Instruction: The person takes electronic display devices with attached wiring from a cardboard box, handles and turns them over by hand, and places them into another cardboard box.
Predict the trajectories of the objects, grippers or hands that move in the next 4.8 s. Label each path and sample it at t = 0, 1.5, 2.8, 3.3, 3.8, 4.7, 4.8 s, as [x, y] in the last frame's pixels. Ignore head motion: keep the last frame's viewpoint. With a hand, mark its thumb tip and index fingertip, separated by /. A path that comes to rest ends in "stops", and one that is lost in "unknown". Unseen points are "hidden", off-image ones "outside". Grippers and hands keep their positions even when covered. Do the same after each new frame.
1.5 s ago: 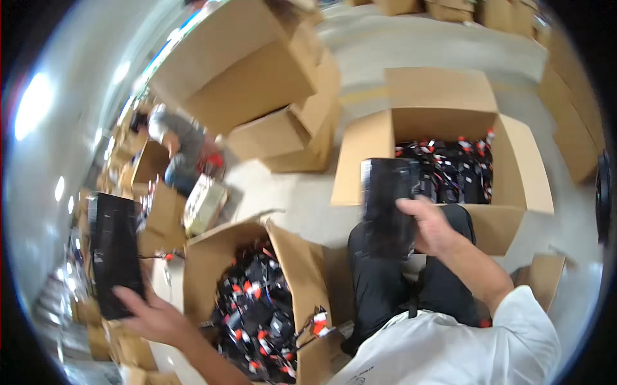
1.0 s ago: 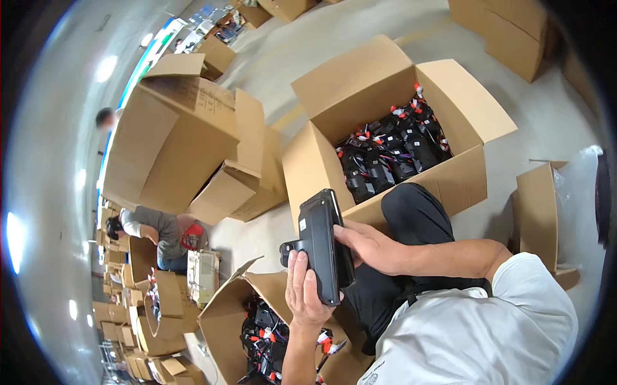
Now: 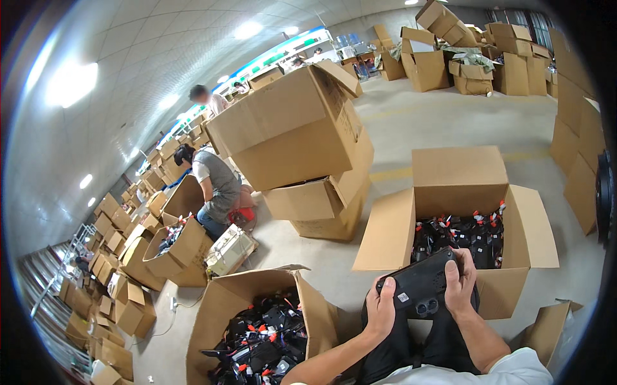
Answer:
black display unit with wiring: [420, 286] [492, 248] hidden hidden hidden hidden hidden
black display unit with wiring: [418, 276] [490, 250] hidden hidden hidden hidden hidden
black display unit with wiring: hidden hidden hidden outside [219, 336] [427, 269] [426, 268]
left hand: [387, 279]/[395, 278] [457, 241]/[461, 227] [393, 296]/[387, 281] outside [235, 353]/[199, 326] [207, 336]/[208, 342] [203, 330]/[204, 334]
right hand: [449, 261]/[449, 256] [495, 244]/[497, 255] [498, 284]/[503, 261] [497, 256]/[498, 254] [398, 269]/[389, 261] [447, 264]/[440, 264] [446, 265]/[439, 265]

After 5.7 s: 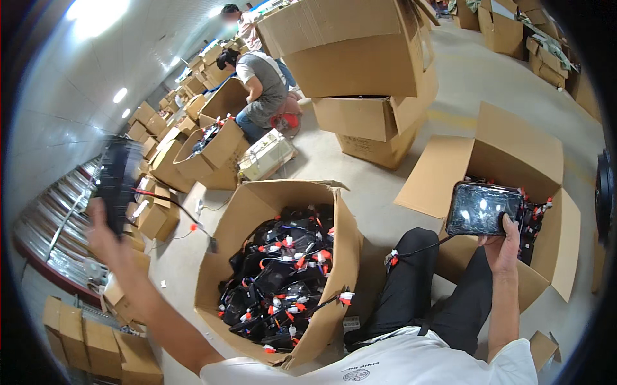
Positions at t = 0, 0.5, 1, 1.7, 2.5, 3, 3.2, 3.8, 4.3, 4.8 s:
black display unit with wiring: [485, 209] [402, 179] [427, 270] [424, 263] [547, 171] [460, 239] [462, 239] hidden hidden hidden
black display unit with wiring: [118, 185] [388, 167] [436, 250] [440, 237] [547, 174] [456, 247] hidden hidden hidden hidden
black display unit with wiring: hidden hidden hidden hidden hidden hidden hidden [266, 283] [269, 228] [258, 213]
left hand: [97, 202]/[104, 201] [356, 209]/[368, 174] [405, 257]/[404, 253] [430, 250]/[422, 227] [418, 241]/[413, 230] [420, 245]/[417, 234] [429, 242]/[427, 233] [262, 284]/[251, 286] [271, 231]/[264, 219] [241, 227]/[242, 211]
right hand: [506, 215]/[495, 207] [402, 235]/[430, 195] [454, 271]/[472, 238] [458, 251]/[461, 236] [556, 193]/[564, 177] [467, 238]/[466, 249] [470, 251]/[475, 257] [483, 228]/[486, 234] [489, 233]/[489, 236] [486, 223]/[487, 224]

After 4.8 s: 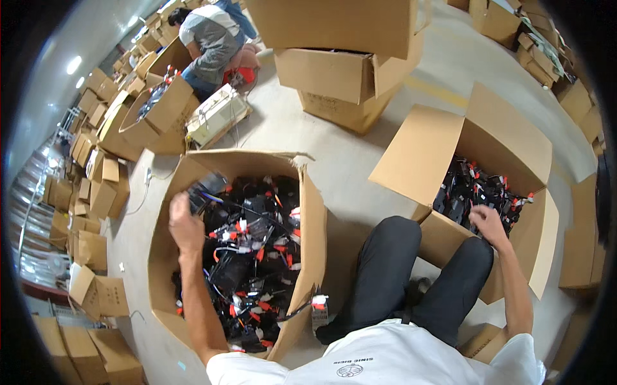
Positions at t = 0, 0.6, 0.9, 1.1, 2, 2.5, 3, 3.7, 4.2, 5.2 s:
black display unit with wiring: [205, 193] [447, 160] [492, 184] [454, 206] [452, 226] [450, 224] [564, 173] [467, 247] [456, 244] hidden
black display unit with wiring: hidden hidden [195, 297] [179, 307] [450, 218] [451, 215] [567, 168] [464, 250] hidden hidden
left hand: [186, 212]/[185, 192] [189, 244]/[174, 229] [203, 310]/[200, 322] [181, 317]/[179, 325] [370, 260]/[374, 207] [409, 238]/[387, 196] [407, 230]/[398, 217] [404, 234]/[399, 222] [401, 236]/[398, 222] [222, 276]/[216, 280]
right hand: [473, 214]/[472, 214] [483, 159]/[463, 154] [511, 204]/[504, 183] [480, 200]/[466, 189] [497, 232]/[486, 187] [489, 247]/[477, 209] [576, 190]/[577, 173] [475, 247]/[470, 248] [466, 251]/[470, 256] [488, 231]/[488, 233]

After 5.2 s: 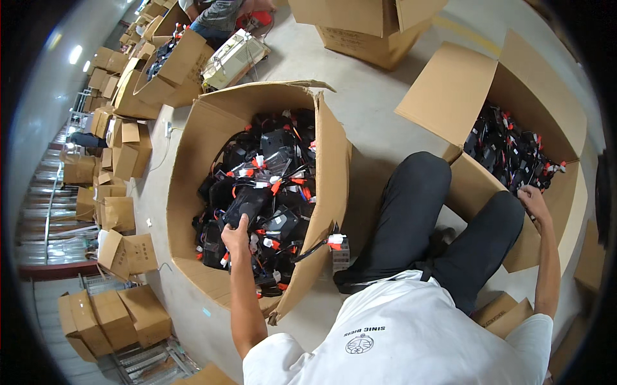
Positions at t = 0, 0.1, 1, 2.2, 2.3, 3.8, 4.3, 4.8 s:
black display unit with wiring: [246, 209] [245, 206] [257, 86] [525, 132] [508, 154] [504, 160] [592, 194] [527, 225]
black display unit with wiring: hidden hidden hidden [224, 147] [258, 145] [524, 141] [578, 183] [507, 233]
right hand: [520, 192]/[519, 194] [520, 187]/[519, 188] outside [492, 154]/[496, 116] [476, 155]/[486, 117] [550, 195]/[557, 166] [585, 200]/[581, 196] [516, 230]/[520, 225]

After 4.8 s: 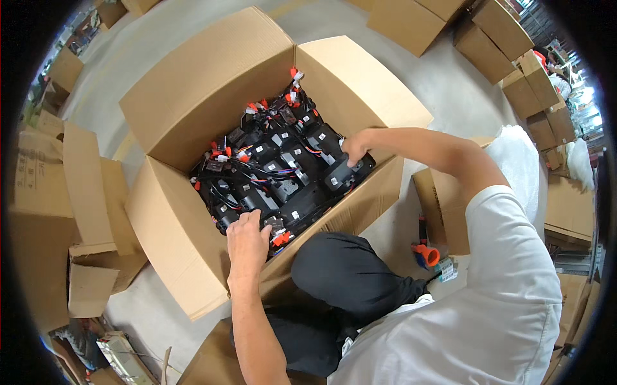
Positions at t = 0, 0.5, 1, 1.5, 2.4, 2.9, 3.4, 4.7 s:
left hand: [268, 228]/[259, 213] [292, 235]/[280, 222] [295, 236]/[284, 225] [295, 240]/[290, 222] [296, 233]/[285, 227] [215, 351]/[201, 341] outside outside
right hand: [349, 169]/[346, 154] [364, 173]/[352, 157] [269, 146]/[274, 132] [283, 106]/[288, 93] [251, 207]/[246, 186] [304, 184]/[305, 178] [307, 181]/[321, 179] outside/[205, 382]

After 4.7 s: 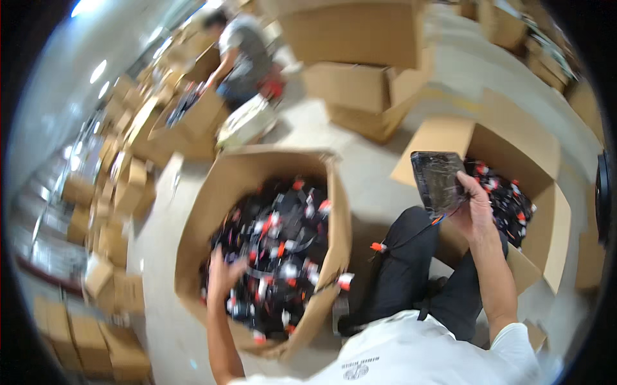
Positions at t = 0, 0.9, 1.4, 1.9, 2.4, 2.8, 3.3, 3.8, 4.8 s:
black display unit with wiring: [440, 183] [486, 166] [492, 220] [470, 259] [481, 246] [513, 142] [460, 165] [465, 176] hidden
black display unit with wiring: hidden [293, 185] [471, 219] [464, 247] [476, 237] [503, 140] [454, 168] hidden hidden
left hand: [246, 262]/[226, 244] [252, 169]/[257, 160] [422, 176]/[420, 178] [444, 233]/[442, 233] [457, 204]/[453, 212] [466, 234]/[467, 227] [469, 202]/[459, 186] [397, 228]/[397, 217] [235, 269]/[239, 274]
right hand: [455, 175]/[440, 173] [467, 204]/[488, 169] [464, 255]/[491, 220] [482, 254]/[479, 245] [488, 258]/[489, 238] [517, 159]/[506, 158] [460, 165]/[458, 175] [468, 186]/[470, 197] [478, 208]/[477, 212]

